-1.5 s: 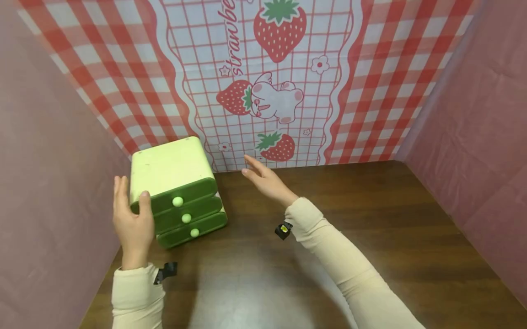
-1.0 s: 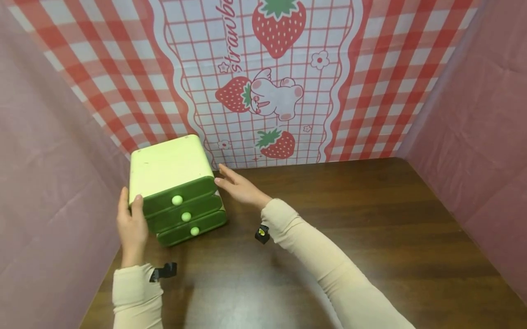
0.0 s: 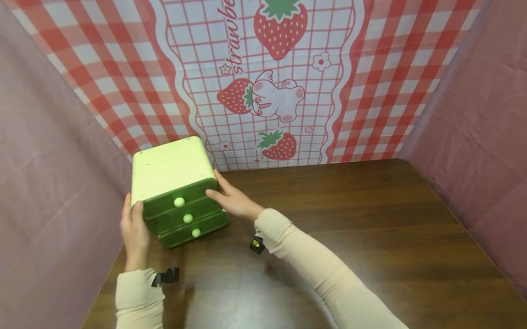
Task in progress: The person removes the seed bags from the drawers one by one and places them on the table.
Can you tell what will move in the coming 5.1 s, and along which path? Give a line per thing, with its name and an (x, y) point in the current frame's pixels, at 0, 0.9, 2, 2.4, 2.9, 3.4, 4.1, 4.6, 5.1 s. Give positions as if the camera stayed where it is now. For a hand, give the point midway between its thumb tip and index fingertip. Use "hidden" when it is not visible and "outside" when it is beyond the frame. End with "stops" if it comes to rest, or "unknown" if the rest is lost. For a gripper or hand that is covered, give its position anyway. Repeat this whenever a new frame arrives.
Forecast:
green three-drawer cabinet: (177, 188) (197, 187) (241, 183) (259, 182) (275, 182) (285, 183) stops
green top drawer with round knob: (179, 198) (198, 197) (241, 194) (261, 194) (276, 194) (287, 195) stops
left hand: (139, 196) (162, 194) (208, 187) (227, 185) (242, 185) (252, 184) (252, 182) (248, 173) (252, 172)
right hand: (217, 178) (238, 178) (283, 179) (303, 180) (319, 182) (331, 185) (337, 184) (329, 192) (299, 203)

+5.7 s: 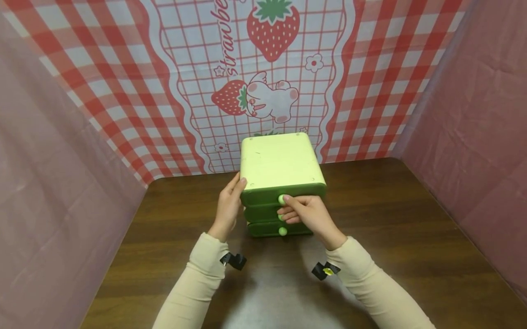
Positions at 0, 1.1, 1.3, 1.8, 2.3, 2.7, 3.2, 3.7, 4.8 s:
green top drawer with round knob: (283, 196) (287, 216) (289, 220) (290, 228) (292, 238) (293, 247) stops
right hand: (285, 201) (290, 226) (291, 230) (293, 241) (296, 253) (296, 260) (299, 262) (324, 259) (305, 200)

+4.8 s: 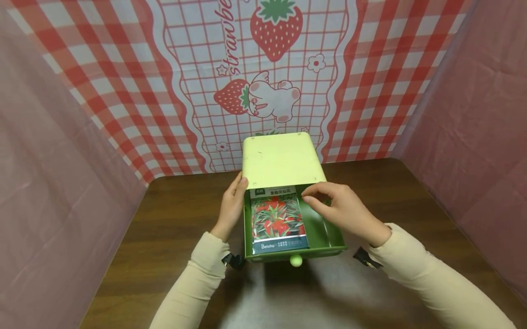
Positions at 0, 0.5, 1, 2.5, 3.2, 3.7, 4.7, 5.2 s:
seed bag with red flowers and green leaves: (278, 220) (278, 220) (278, 220) (274, 220) (274, 220) (278, 219) (294, 230) (305, 228)
right hand: (308, 199) (294, 205) (288, 212) (296, 197) (296, 209) (298, 208) (312, 214) (327, 212)

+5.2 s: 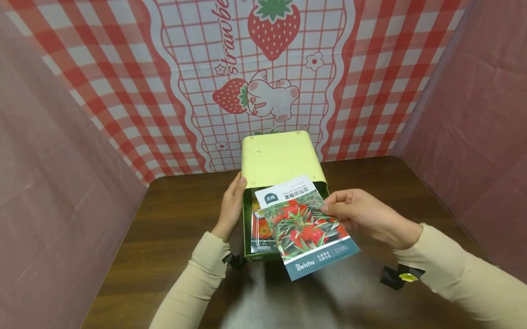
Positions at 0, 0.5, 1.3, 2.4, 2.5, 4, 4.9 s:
seed bag with red flowers and green leaves: (303, 226) (336, 169) (346, 155) (336, 186) (336, 187) (335, 193) (335, 194)
right hand: (325, 210) (356, 161) (367, 149) (350, 181) (349, 182) (346, 192) (347, 194)

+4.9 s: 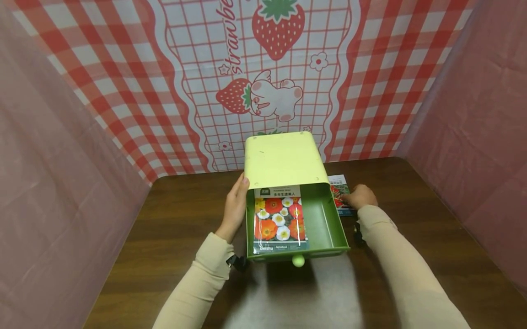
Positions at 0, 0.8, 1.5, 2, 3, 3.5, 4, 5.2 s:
right hand: (351, 195) (355, 159) (310, 189) (292, 208) (291, 213) (292, 208) (297, 195) (302, 199)

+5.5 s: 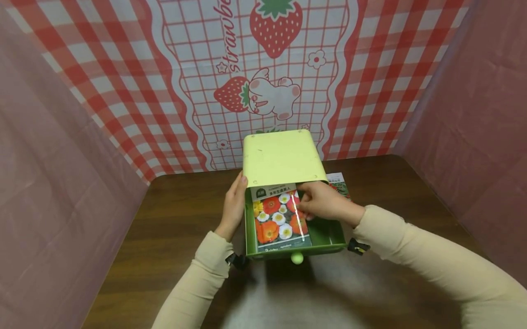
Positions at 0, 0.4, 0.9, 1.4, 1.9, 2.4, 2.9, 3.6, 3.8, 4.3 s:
seed bag with orange and white poppies: (279, 217) (279, 217) (280, 216) (283, 216) (278, 216) (282, 214) (291, 212) (307, 229) (313, 231) (330, 190)
right hand: (300, 196) (299, 196) (301, 197) (302, 200) (299, 206) (300, 202) (310, 197) (328, 208) (334, 209) (354, 174)

